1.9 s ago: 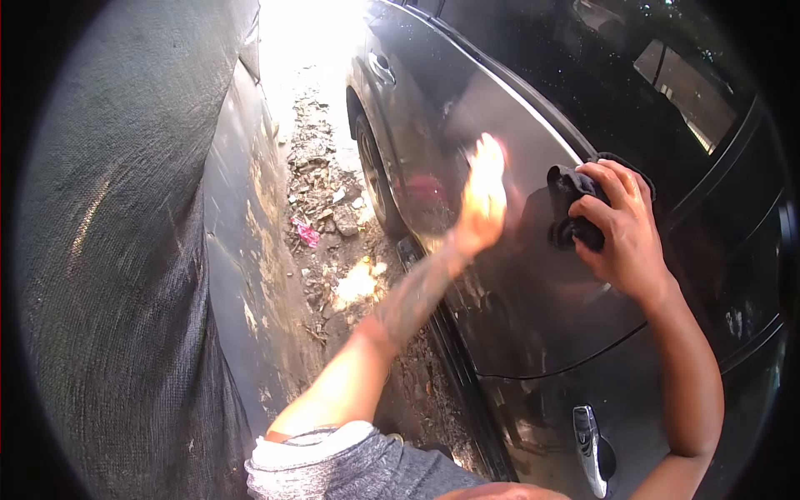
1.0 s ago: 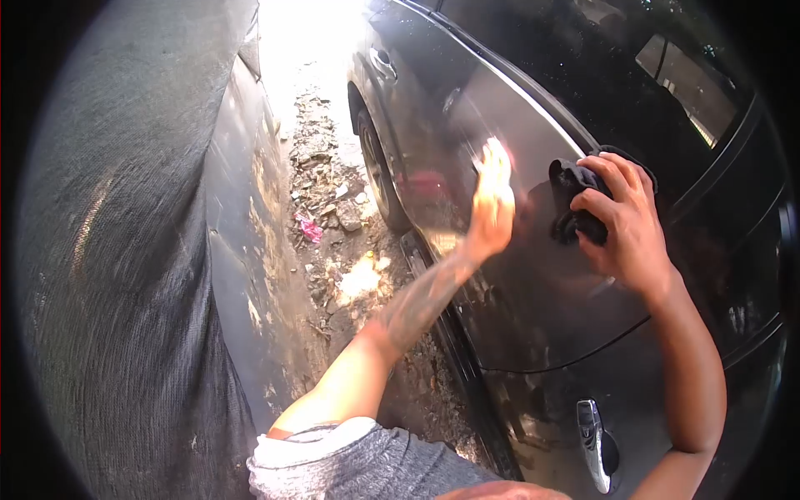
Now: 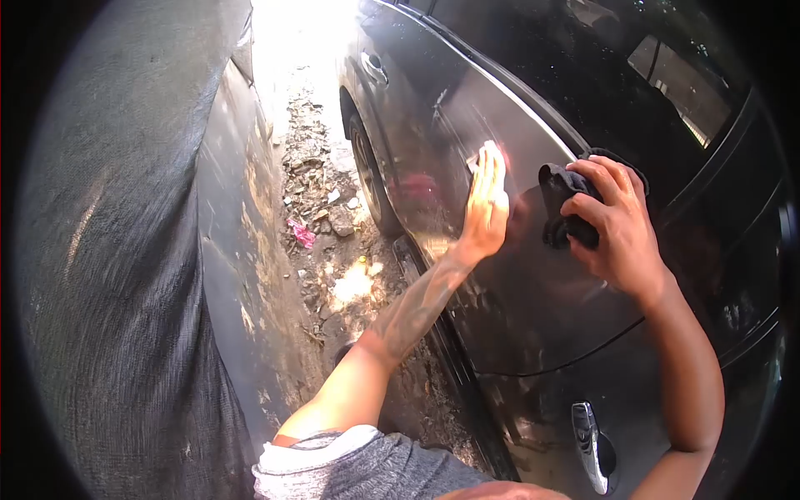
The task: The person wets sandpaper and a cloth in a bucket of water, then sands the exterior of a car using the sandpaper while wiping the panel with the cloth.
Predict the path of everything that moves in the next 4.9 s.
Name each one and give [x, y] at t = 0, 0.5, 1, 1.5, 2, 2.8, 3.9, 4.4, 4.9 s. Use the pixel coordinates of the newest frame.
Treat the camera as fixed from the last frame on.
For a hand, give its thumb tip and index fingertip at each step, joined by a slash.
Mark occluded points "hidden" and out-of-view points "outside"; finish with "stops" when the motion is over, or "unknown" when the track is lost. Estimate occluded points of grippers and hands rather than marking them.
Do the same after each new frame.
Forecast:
black cloth: [574, 199] [572, 198] [572, 199] [572, 198] [526, 124] [640, 196] [618, 212] [605, 215] [604, 216]
gray sandpaper sheet: [475, 165] [440, 106] [492, 147] [442, 105] [505, 250] [443, 104] [442, 113] [463, 159] [439, 110]
left hand: [490, 168]/[483, 131] [473, 113]/[465, 89] [510, 159]/[504, 121] [482, 163]/[482, 150] [534, 292]/[529, 244] [475, 110]/[481, 96] [469, 109]/[454, 89] [487, 179]/[485, 141] [463, 107]/[454, 86]
right hand: [586, 242]/[578, 212] [587, 241]/[581, 212] [583, 237]/[580, 212] [584, 239]/[579, 212] [528, 143]/[528, 119] [655, 235]/[659, 214] [643, 249]/[641, 217] [633, 247]/[627, 217] [631, 253]/[625, 221]

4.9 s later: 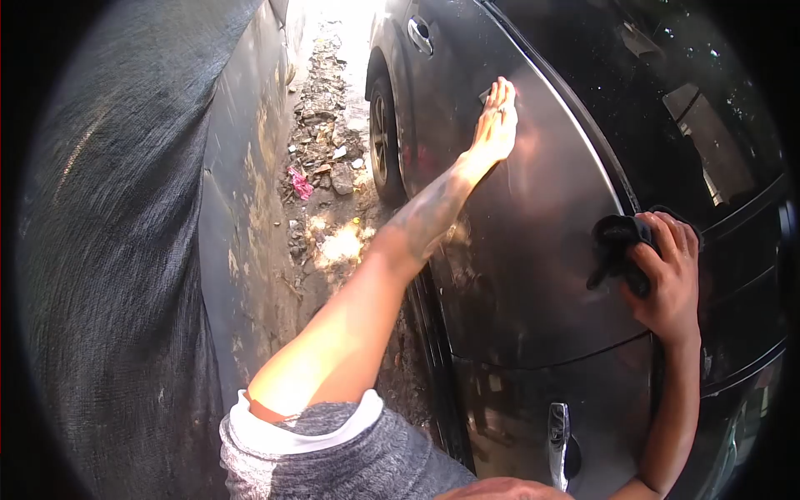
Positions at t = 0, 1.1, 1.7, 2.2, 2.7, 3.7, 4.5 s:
black cloth: [622, 242] [620, 243] [621, 243] [617, 244] [600, 187] [632, 237] [634, 231]
gray sandpaper sheet: [488, 99] [483, 127] [493, 151] [482, 162] hidden hidden hidden
left hand: [512, 104]/[507, 81] [508, 136]/[497, 107] [513, 175]/[522, 146] [516, 180]/[504, 144] [524, 287]/[525, 246] [505, 173]/[492, 142] [487, 154]/[469, 133]
right hand: [636, 280]/[640, 253] [634, 282]/[637, 252] [638, 276]/[633, 244] [638, 279]/[628, 242] [591, 199]/[606, 188] [615, 250]/[641, 239] [636, 246]/[641, 242]

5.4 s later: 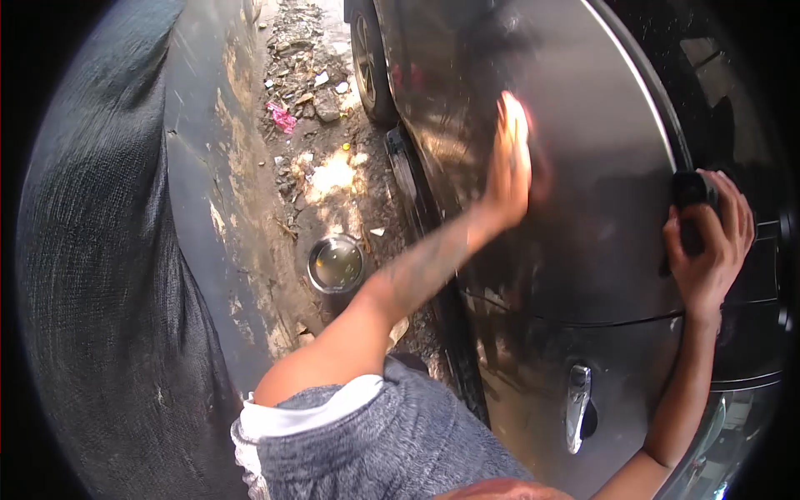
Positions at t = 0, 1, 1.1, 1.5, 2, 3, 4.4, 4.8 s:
black cloth: [690, 200] [685, 205] [685, 204] [682, 206] [682, 203] [675, 210] [680, 215] [682, 212]
gray sandpaper sheet: hidden hidden [500, 113] hidden hidden [508, 158] [510, 141] [520, 160]
left hand: [522, 144]/[512, 103] [508, 59]/[483, 35] [534, 142]/[528, 97] [531, 152]/[523, 109] [528, 204]/[531, 159] [513, 166]/[506, 140] [510, 160]/[497, 122] [522, 161]/[511, 125]
right hand: [690, 215]/[697, 212] [667, 213]/[692, 190] [666, 214]/[693, 183] [670, 213]/[688, 190] [671, 203]/[687, 183] [652, 210]/[674, 188] [665, 210]/[681, 192] [662, 211]/[685, 193]

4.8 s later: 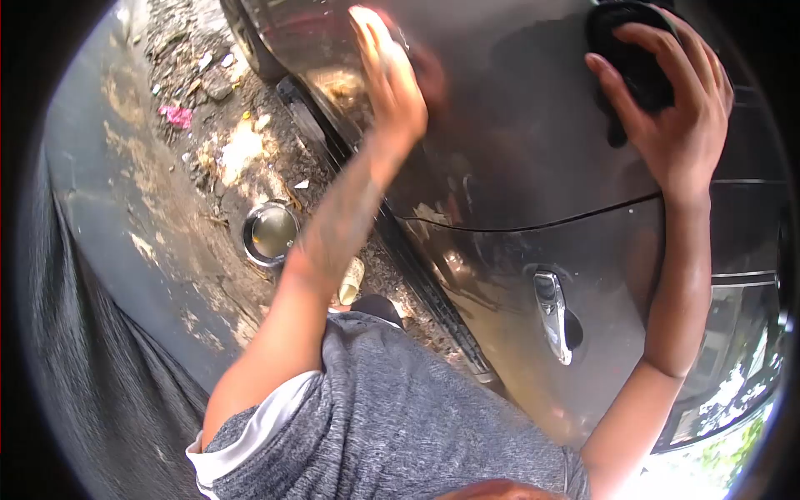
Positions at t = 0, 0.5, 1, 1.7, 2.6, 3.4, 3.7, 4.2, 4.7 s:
black cloth: [634, 60] [631, 61] [631, 58] [628, 58] [626, 55] [632, 59] [634, 62] [638, 60] [642, 78]
gray sandpaper sheet: [400, 52] [426, 122] outside outside [404, 56] [430, 99] [454, 181] [405, 89] [486, 244]
left hand: [401, 51]/[379, 20] [419, 106]/[391, 63] [376, 23]/outside outside [417, 57]/[408, 9] [441, 112]/[425, 64] [457, 165]/[434, 112] [453, 152]/[428, 100] [495, 246]/[485, 199]

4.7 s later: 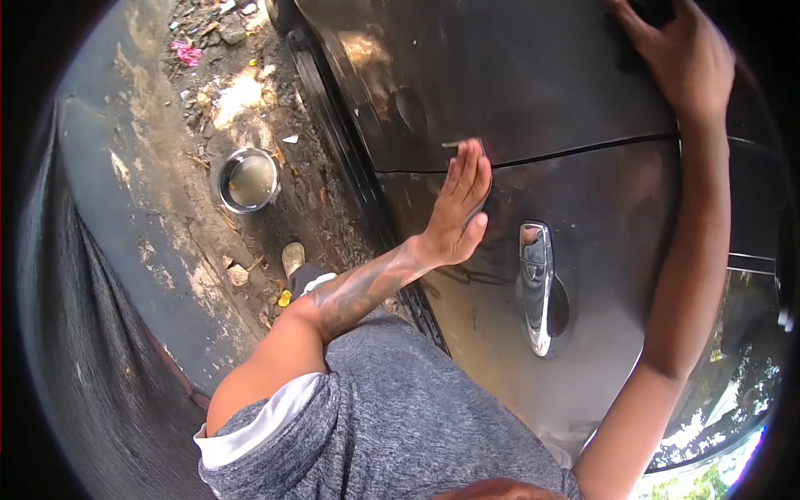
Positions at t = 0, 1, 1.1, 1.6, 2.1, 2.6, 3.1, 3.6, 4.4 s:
black cloth: [650, 12] outside outside outside outside outside outside outside outside
gray sandpaper sheet: [472, 182] [457, 114] [497, 187] [472, 166] [457, 154] [459, 175] [462, 165] [415, 111] [447, 97]
left hand: [482, 188]/[479, 131] [487, 143]/[458, 85] [496, 174]/[474, 113] [471, 163]/[437, 121] [451, 151]/[420, 121] [454, 166]/[423, 132] [469, 173]/[438, 127] [436, 130]/[408, 91] [450, 104]/[426, 57]

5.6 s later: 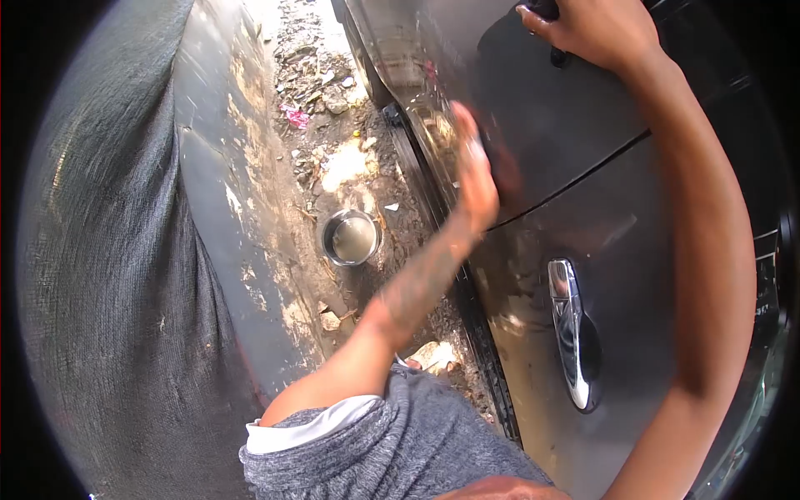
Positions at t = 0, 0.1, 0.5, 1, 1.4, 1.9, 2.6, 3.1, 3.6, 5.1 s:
black cloth: [548, 15] [543, 8] [557, 53] [557, 53] [557, 50] [569, 171] [504, 152] outside outside outside
gray sandpaper sheet: [479, 145] [504, 211] [477, 137] [515, 235] [486, 145] [407, 183] [326, 183] [433, 79] [475, 128] [436, 58]
left hand: [488, 160]/[477, 127] [499, 185]/[482, 144] [477, 128]/[470, 98] [513, 217]/[502, 168] [482, 142]/[468, 109] [399, 194]/[394, 163] [324, 191]/[320, 170] [463, 88]/[443, 62] [471, 111]/[454, 75] [432, 74]/[427, 56]
right hand: [537, 12]/outside [536, 11]/[556, 1] [535, 13]/[556, 7] [534, 12]/[553, 1] [533, 11]/outside [571, 202]/[557, 156] [513, 194]/[502, 183] outside outside outside

